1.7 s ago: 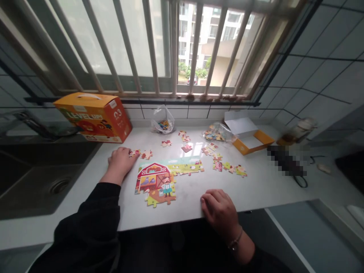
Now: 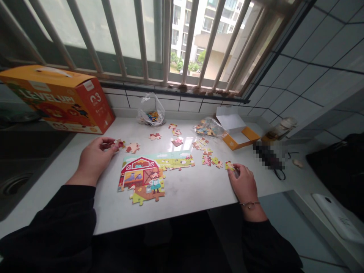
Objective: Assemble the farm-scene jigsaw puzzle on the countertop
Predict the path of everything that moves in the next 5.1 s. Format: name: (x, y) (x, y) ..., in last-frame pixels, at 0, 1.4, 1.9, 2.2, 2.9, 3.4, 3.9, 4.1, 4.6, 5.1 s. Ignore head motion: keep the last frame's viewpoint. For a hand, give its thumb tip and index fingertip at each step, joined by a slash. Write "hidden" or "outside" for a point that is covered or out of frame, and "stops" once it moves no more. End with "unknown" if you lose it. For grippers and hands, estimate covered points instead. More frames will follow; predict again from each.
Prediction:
pink and yellow character puzzle piece: (119, 144) (119, 147) (138, 151) (136, 152) (136, 154) (142, 160) (140, 164) stops
green puzzle piece with cream chicken: (230, 166) hidden (203, 153) (202, 155) hidden hidden hidden hidden hidden hidden
left hand: (119, 146)/(114, 142) (118, 144)/(114, 141) (138, 149)/(135, 148) (135, 150)/(133, 149) (135, 151)/(133, 149) (146, 159)/(142, 158) (109, 153)/(102, 151) (119, 151)/(109, 151) (136, 151)/(127, 149) (71, 147)/(79, 152)

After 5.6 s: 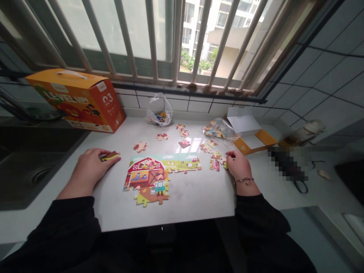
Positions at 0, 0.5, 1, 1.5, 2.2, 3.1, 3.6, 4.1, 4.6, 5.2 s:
pink and yellow character puzzle piece: (146, 164) (146, 164) (146, 164) (146, 164) (146, 164) (146, 164) (148, 166) (150, 166) (182, 161) (178, 161)
green puzzle piece with cream chicken: (226, 163) (239, 174) (239, 175) (246, 181) (133, 193) (132, 194) (131, 200) (132, 196) (137, 190) hidden
left hand: (119, 157)/(109, 155) (120, 155)/(110, 150) (119, 154)/(111, 150) (116, 155)/(112, 155) (114, 155)/(113, 156) (126, 204)/(131, 197) (130, 212)/(131, 198) (133, 208)/(138, 197) (139, 205)/(143, 192) (144, 196)/(145, 187)
right hand: (230, 156)/(226, 155) (243, 168)/(246, 169) (238, 177)/(241, 178) (239, 183)/(247, 175) (134, 196)/(136, 189) (133, 196)/(135, 201) (150, 169)/(150, 165) (148, 170)/(149, 163) (181, 164)/(180, 155) (183, 164)/(184, 161)

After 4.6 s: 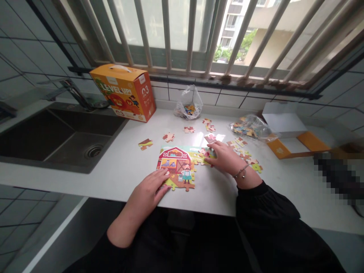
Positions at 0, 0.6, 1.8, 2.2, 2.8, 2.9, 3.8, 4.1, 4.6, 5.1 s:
pink and yellow character puzzle piece: (207, 154) (203, 154) (201, 162) (201, 163) (201, 164) (201, 164) (201, 165) (201, 164) (200, 160) (202, 161)
left hand: (169, 186)/(171, 176) (173, 180)/(174, 173) (195, 156)/(193, 156) (198, 158)/(193, 157) (199, 159)/(194, 159) (198, 160)/(194, 160) (198, 161)/(194, 160) (197, 160)/(194, 159) (197, 157)/(194, 157) (196, 155)/(192, 157)
right hand: (207, 157)/(206, 148) (209, 156)/(210, 154) (201, 174)/(201, 163) (203, 173)/(202, 161) (205, 170)/(205, 163) (205, 170)/(205, 163) (203, 172)/(202, 165) (203, 170)/(201, 162) (202, 162)/(203, 158) (242, 152)/(245, 158)

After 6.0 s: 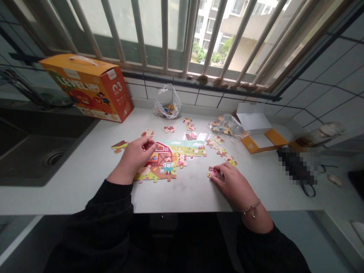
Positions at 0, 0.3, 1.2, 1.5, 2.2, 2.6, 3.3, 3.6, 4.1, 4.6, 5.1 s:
pink pig and grass edge puzzle piece: (214, 173) (205, 176) (156, 194) (154, 191) stops
pink and brown corner puzzle piece: (191, 136) (191, 136) (191, 136) (191, 136) (191, 136) (191, 136) (191, 136) (191, 136) (191, 136) (191, 135) (183, 135)
left hand: (157, 145)/(154, 147) (166, 171)/(165, 172) (158, 195)/(159, 180) (154, 190)/(151, 188) (154, 186)/(154, 189) (153, 190)/(155, 189) (151, 192)/(155, 188) (152, 191)/(155, 186) (153, 192)/(157, 186) (131, 183)/(134, 180) (127, 180)/(130, 179)
right hand: (213, 175)/(213, 171) (205, 175)/(210, 176) (163, 202)/(161, 196) (160, 200)/(158, 196) (161, 196)/(155, 193) (160, 198)/(156, 193) (159, 197)/(154, 188) (158, 198)/(154, 187) (181, 170)/(179, 166) (189, 135)/(193, 132) (182, 135)/(183, 135)

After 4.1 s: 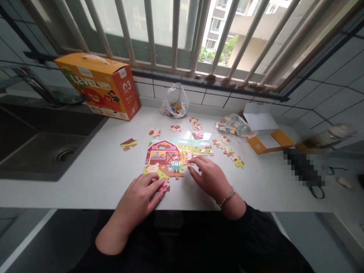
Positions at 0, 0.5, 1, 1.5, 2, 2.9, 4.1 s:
pink and brown corner puzzle piece: (198, 136) (198, 134) (192, 135) (150, 184) (149, 186) (150, 187) (152, 185)
left hand: (163, 189)/(167, 183) (143, 180)/(146, 177) (139, 177)/(141, 176) (143, 182)/(145, 177) (146, 193)/(151, 186) (155, 196)/(159, 187) unknown
right hand: (190, 168)/(188, 164) (196, 135)/(200, 131) (191, 134)/(191, 135) (153, 177)/(153, 179) (156, 169)/(158, 171) (156, 172)/(158, 175) (220, 141)/(218, 147)

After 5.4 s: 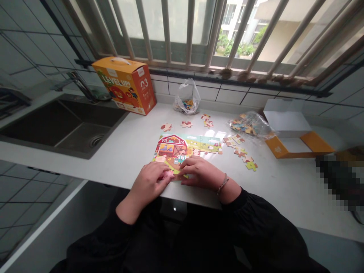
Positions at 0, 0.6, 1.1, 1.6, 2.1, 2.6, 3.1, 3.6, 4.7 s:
brown and green striped edge puzzle piece: (176, 177) (176, 178) (185, 174) (185, 174) (185, 174) hidden hidden hidden hidden
brown and green fence puzzle piece: (241, 152) (241, 152) (240, 149) (244, 151) (213, 166) (196, 172) (195, 172) (192, 173) (194, 175)
left hand: (171, 175)/(170, 172) (175, 181)/(174, 177) (175, 181)/(176, 175) (177, 180)/(177, 175) (184, 183)/(185, 177) (185, 184)/(187, 178) stops
right hand: (181, 183)/(179, 179) (179, 181)/(181, 179) (234, 149)/(238, 144) (236, 152)/(243, 146) (213, 156)/(215, 159) (199, 168)/(200, 165) (198, 171)/(204, 169) (196, 173)/(204, 171) (207, 168)/(214, 169)

